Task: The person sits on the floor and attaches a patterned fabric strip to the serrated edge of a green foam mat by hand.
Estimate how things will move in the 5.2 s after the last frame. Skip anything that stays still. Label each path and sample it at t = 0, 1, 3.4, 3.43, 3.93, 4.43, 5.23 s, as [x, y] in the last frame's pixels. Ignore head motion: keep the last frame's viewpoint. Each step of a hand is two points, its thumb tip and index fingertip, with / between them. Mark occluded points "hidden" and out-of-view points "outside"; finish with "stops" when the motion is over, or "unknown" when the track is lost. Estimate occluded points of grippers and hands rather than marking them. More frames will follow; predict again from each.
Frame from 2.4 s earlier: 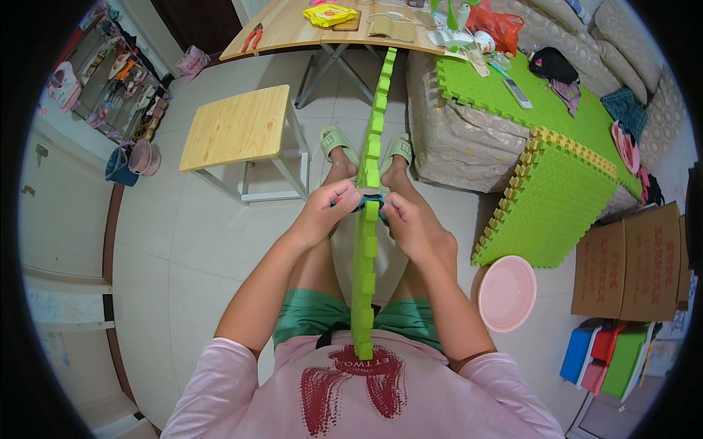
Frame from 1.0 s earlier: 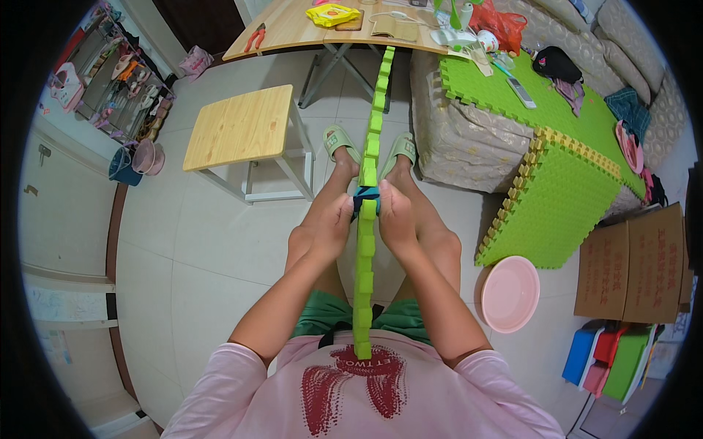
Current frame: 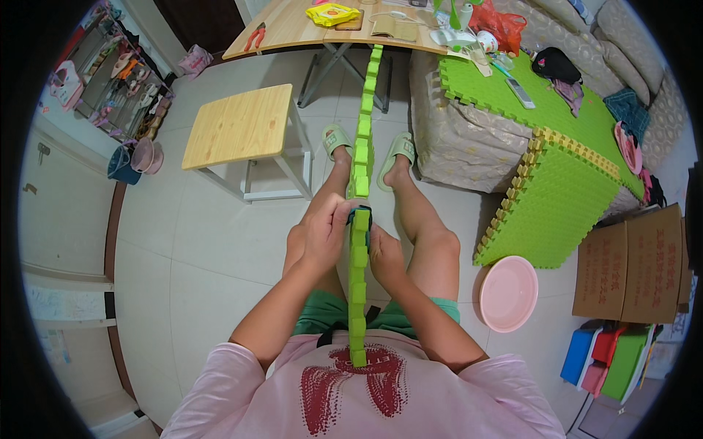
teal patterned cloth with orange lining: [364, 212] [382, 201] [354, 188] [354, 187] [360, 186] [356, 173] [358, 194]
left hand: [347, 203]/[350, 213] [356, 191]/[357, 191] [333, 179]/[341, 161] [329, 178]/[338, 161] [310, 166]/[306, 141] [296, 163]/[280, 118] [291, 171]/[300, 157]
right hand: [373, 225]/[366, 232] [398, 194]/[393, 208] [393, 201]/[400, 188] [395, 203]/[402, 191] [421, 184]/[421, 162] [421, 198]/[426, 157] [431, 200]/[422, 195]

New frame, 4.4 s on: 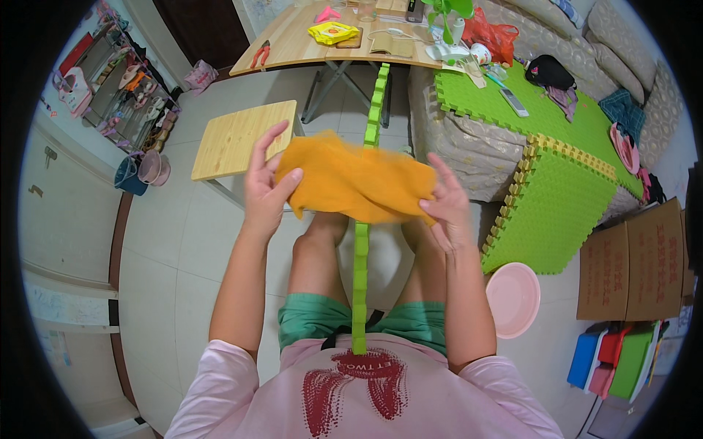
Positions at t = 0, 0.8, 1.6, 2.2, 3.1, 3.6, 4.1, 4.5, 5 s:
teal patterned cloth with orange lining: [356, 180] [358, 200] [360, 200] [361, 193] [362, 191] stops
left hand: [302, 171]/[287, 130] [296, 179]/[305, 166] [309, 202]/[307, 189] [307, 199]/[311, 196] [311, 201]/[309, 184] [320, 187]/[323, 181] [330, 177]/[337, 173] [321, 192]/[323, 173] [323, 188]/[328, 170]
right hand: [418, 202]/[422, 165] [428, 205]/[419, 200] [415, 202]/[416, 190] [416, 213]/[412, 204] [412, 211]/[407, 189] [399, 200]/[396, 180] [404, 182]/[402, 183] [401, 191]/[404, 184] [400, 190]/[404, 183]

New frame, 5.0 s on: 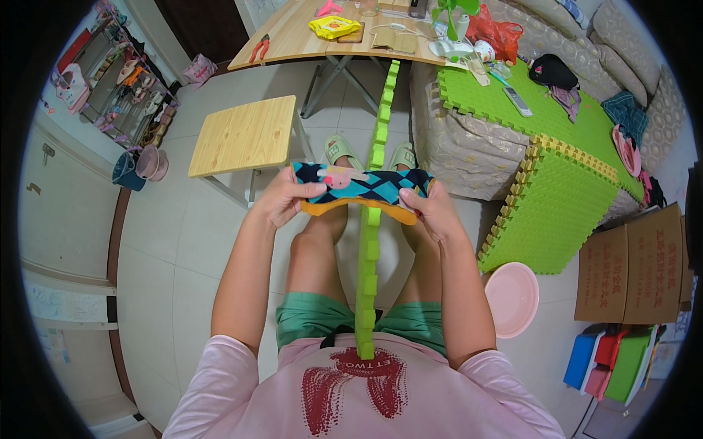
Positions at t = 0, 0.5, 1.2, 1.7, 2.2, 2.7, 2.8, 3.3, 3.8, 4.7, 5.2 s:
teal patterned cloth with orange lining: [362, 188] [366, 184] [363, 188] [367, 185] [374, 192] [371, 190] [369, 191] [373, 188] [371, 190] [359, 175] [370, 175]
left hand: [322, 188]/[327, 170] [332, 189]/[337, 169] [323, 187]/[333, 175] [328, 179]/[340, 167] [348, 186]/[354, 182] [347, 200]/[353, 199] [343, 195]/[351, 193] [360, 188]/[360, 183] [355, 191]/[356, 187] [326, 178]/[334, 170] [357, 188]/[350, 194]
right hand: [400, 191]/[405, 184] [409, 187]/[413, 183] [407, 186]/[405, 182] [414, 187]/[408, 181] [410, 195]/[406, 190] [386, 174]/[381, 182] [388, 177]/[385, 183] [388, 182]/[384, 189] [387, 183]/[386, 189] [394, 173]/[393, 183] [383, 166]/[389, 177]

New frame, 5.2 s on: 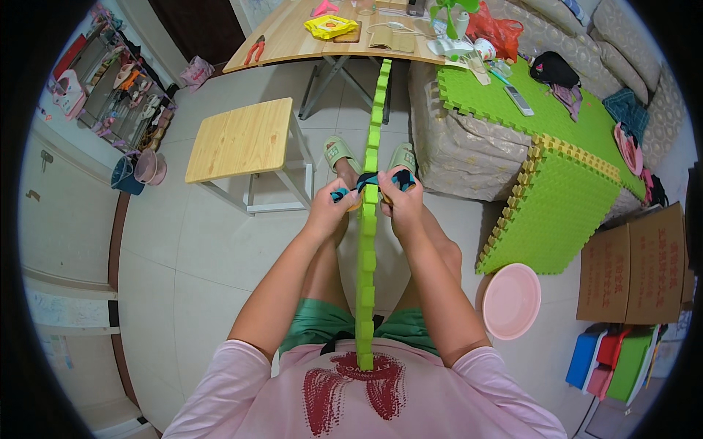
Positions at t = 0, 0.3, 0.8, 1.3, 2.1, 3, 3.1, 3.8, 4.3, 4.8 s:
teal patterned cloth with orange lining: [369, 181] [361, 182] [370, 182] [382, 179] [374, 162] [375, 159] [375, 158] [374, 158] [369, 160] [369, 159]
left hand: [356, 194]/[349, 200] [353, 175]/[348, 183] [356, 198]/[349, 203] [359, 164]/[353, 165] [362, 164]/[363, 157] [354, 173]/[354, 174] [356, 180]/[355, 183] [354, 177]/[350, 182] [360, 147]/[358, 151] [352, 165]/[347, 170]
right hand: [382, 172]/[388, 183] [377, 193]/[383, 200] [381, 178]/[387, 182] [415, 181]/[417, 184] [374, 160]/[391, 170] [386, 155]/[389, 169] [385, 148]/[387, 164] [385, 149]/[385, 165] [380, 179]/[377, 194] [382, 158]/[374, 173]

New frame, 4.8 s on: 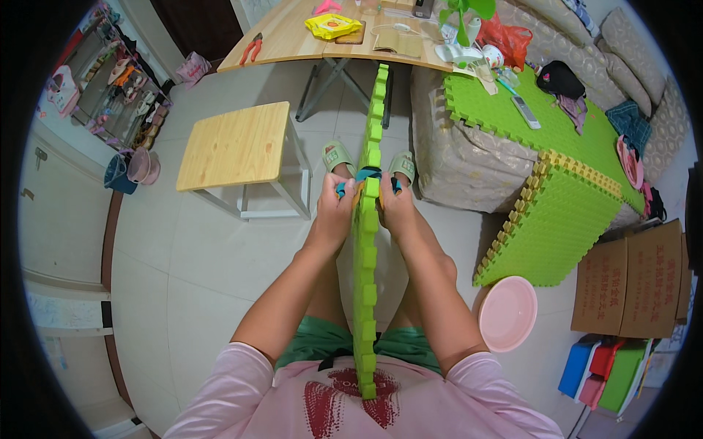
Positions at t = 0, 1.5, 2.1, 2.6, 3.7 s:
teal patterned cloth with orange lining: [369, 175] [361, 167] [363, 164] [372, 157] [354, 278]
green interlocking foam mat: [367, 227] [371, 226] [353, 225] [365, 231] [354, 308]
left hand: [351, 182]/[346, 186] [324, 148]/[323, 151] [336, 145]/[330, 150] [355, 147]/[362, 153] [326, 268]/[335, 268]
right hand: [383, 174]/[375, 189] [391, 157]/[398, 173] [387, 146]/[390, 163] [385, 172]/[371, 178] [381, 283]/[372, 293]

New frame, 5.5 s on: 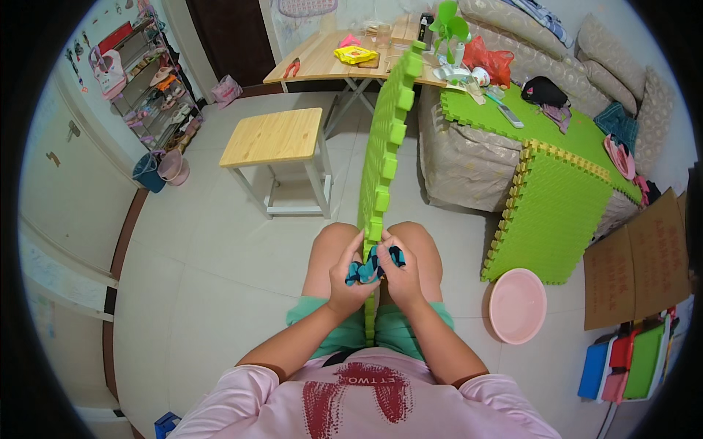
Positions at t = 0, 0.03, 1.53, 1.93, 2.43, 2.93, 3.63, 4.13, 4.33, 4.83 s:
teal patterned cloth with orange lining: [370, 266] [369, 266] [386, 180] [387, 177] [388, 180] [400, 188] [404, 192] [399, 192] [405, 195] [404, 178]
green interlocking foam mat: [375, 200] [372, 200] [390, 157] [383, 162] [390, 164] [396, 170] [402, 172] [404, 171] [407, 173] [407, 159]
left hand: [380, 270]/[363, 230] [379, 271]/[362, 230] [364, 160]/[370, 168] [372, 163]/[370, 168] [370, 169]/[365, 174] [378, 181]/[375, 186] [387, 183]/[381, 186] [374, 185]/[369, 190] [384, 190]/[382, 191] [396, 183]/[389, 180]
right hand: [380, 247]/[380, 255] [379, 248]/[379, 256] [392, 179]/[405, 183] [395, 171]/[408, 180] [398, 173]/[412, 180] [412, 186]/[425, 190] [417, 190]/[427, 195] [411, 188]/[421, 197] [419, 195]/[431, 200] [410, 180]/[427, 186]

